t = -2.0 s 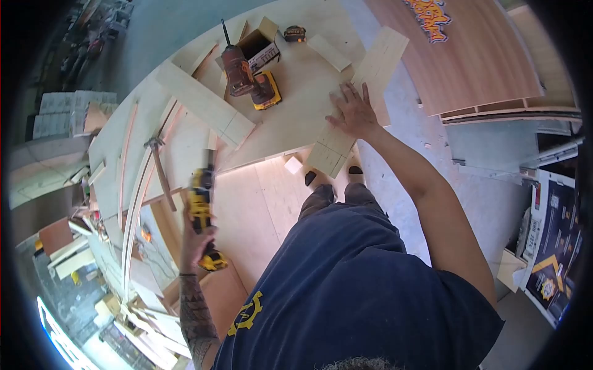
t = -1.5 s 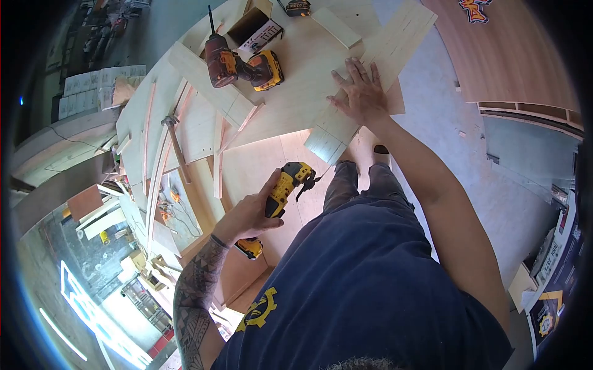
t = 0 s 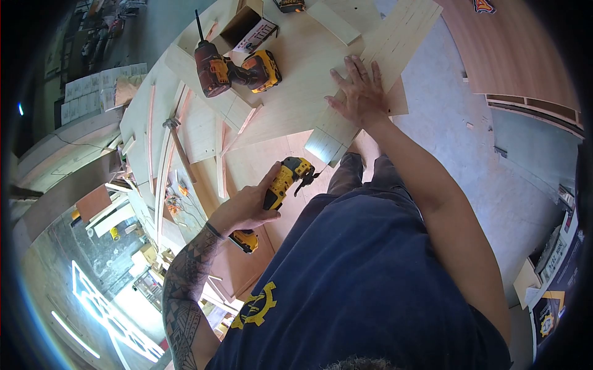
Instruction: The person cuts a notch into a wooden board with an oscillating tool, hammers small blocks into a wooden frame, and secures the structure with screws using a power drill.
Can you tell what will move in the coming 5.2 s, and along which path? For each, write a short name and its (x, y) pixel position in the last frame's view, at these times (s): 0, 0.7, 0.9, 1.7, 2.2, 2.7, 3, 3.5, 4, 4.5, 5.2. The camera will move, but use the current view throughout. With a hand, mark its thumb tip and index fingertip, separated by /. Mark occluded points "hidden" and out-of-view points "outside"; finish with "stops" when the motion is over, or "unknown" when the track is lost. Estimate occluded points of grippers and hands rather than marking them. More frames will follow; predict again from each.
yellow and black oscillating tool: (273, 195) (278, 190) (280, 191) (282, 189) (283, 187) (283, 188) (284, 185) (285, 185) (285, 179) (289, 176) (293, 172)

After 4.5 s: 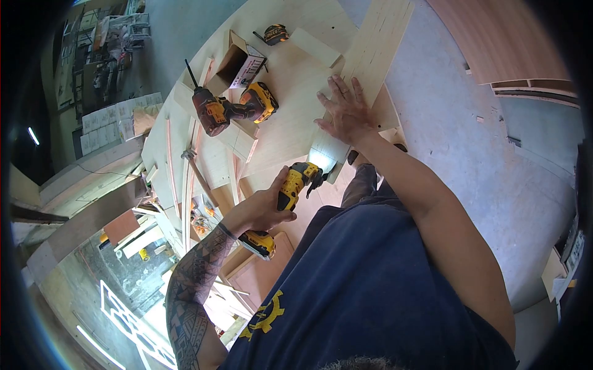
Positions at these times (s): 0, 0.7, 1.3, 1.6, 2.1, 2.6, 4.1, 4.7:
yellow and black oscillating tool: (286, 199) (291, 194) (289, 201) (287, 208) (282, 239) (280, 244) (294, 236) (294, 235)
plywood board with pencil marks: (361, 85) (359, 86) (359, 88) (359, 88) (354, 90) (327, 111) (330, 115) (331, 114)
left hand: (293, 218)/(281, 169) (297, 211)/(288, 163) (294, 220)/(283, 171) (293, 223)/(284, 176) (292, 245)/(271, 228) (297, 250)/(259, 232) (309, 240)/(269, 227) (308, 238)/(268, 226)
right hand: (318, 120)/(321, 93) (318, 122)/(320, 94) (318, 121)/(321, 93) (318, 121)/(320, 92) (343, 144)/(318, 111) (300, 149)/(288, 134) (305, 148)/(295, 135) (306, 147)/(296, 134)

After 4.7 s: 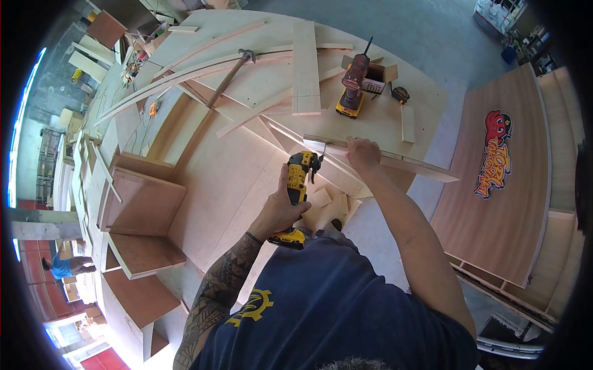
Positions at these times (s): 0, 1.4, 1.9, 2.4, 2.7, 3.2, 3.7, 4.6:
yellow and black oscillating tool: (296, 192) (297, 181) (295, 187) (296, 187) (298, 186) (299, 184) (300, 180) (297, 176)
left hand: (306, 205)/(280, 165) (308, 192)/(283, 155) (306, 200)/(282, 162) (307, 200)/(283, 162) (311, 198)/(285, 163) (311, 196)/(286, 161) (311, 192)/(286, 159) (307, 189)/(284, 152)

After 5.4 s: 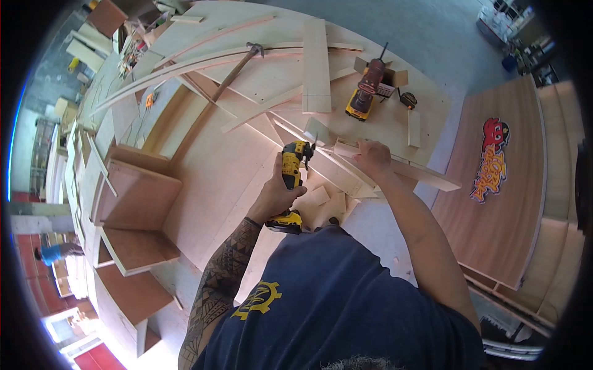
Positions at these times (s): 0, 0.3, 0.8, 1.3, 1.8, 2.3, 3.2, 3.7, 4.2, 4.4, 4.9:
yellow and black oscillating tool: (290, 179) (293, 184) (299, 181) (302, 174) (275, 183) (280, 180) (281, 183) (283, 174) (280, 177) (281, 177) (283, 173)
left hand: (302, 191)/(278, 156) (301, 196)/(281, 158) (307, 195)/(291, 156) (310, 187)/(295, 148) (284, 194)/(267, 157) (289, 193)/(272, 156) (289, 194)/(274, 158) (292, 185)/(276, 150) stops

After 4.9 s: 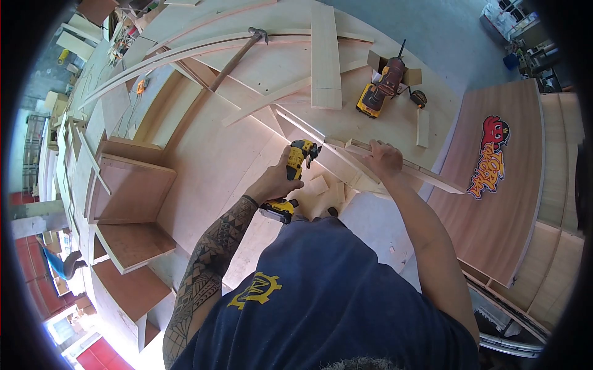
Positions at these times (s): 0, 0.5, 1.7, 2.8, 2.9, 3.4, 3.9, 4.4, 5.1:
yellow and black oscillating tool: (293, 173) (252, 205) (220, 186) (273, 188) (272, 189) (273, 187) (273, 183) (272, 183) (269, 175)
plywood board with pencil marks: (400, 166) (413, 158) (408, 159) stops
plywood board with pencil marks: (325, 55) (325, 55) (322, 83) stops
left hand: (301, 186)/(284, 148) (265, 206)/(236, 189) (229, 197)/(211, 168) (284, 200)/(260, 166) (284, 200)/(260, 167) (284, 199)/(260, 165) (283, 195)/(262, 161) (288, 195)/(261, 164) (283, 187)/(258, 155)
right hand: (366, 158)/(374, 149) (381, 147)/(387, 125) (304, 110)/(336, 90) (305, 103)/(328, 81) stops

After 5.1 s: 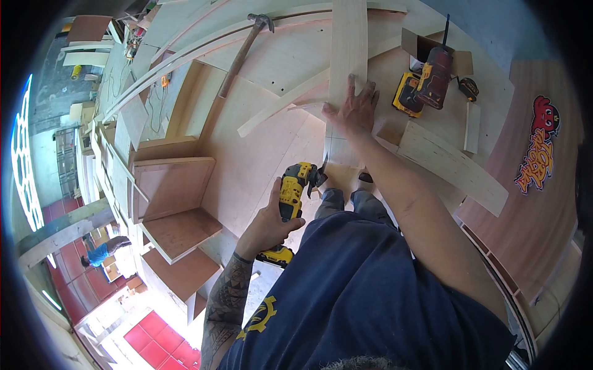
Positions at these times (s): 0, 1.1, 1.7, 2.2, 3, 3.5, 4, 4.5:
yellow and black oscillating tool: (288, 206) (294, 203) (292, 198) (292, 193) (292, 191) (293, 186) (294, 184) (285, 200)
left hand: (302, 222)/(276, 181) (305, 217)/(281, 178) (305, 212)/(281, 175) (306, 204)/(282, 169) (305, 207)/(280, 169) (305, 199)/(281, 163) (307, 196)/(283, 161) (298, 218)/(276, 178)

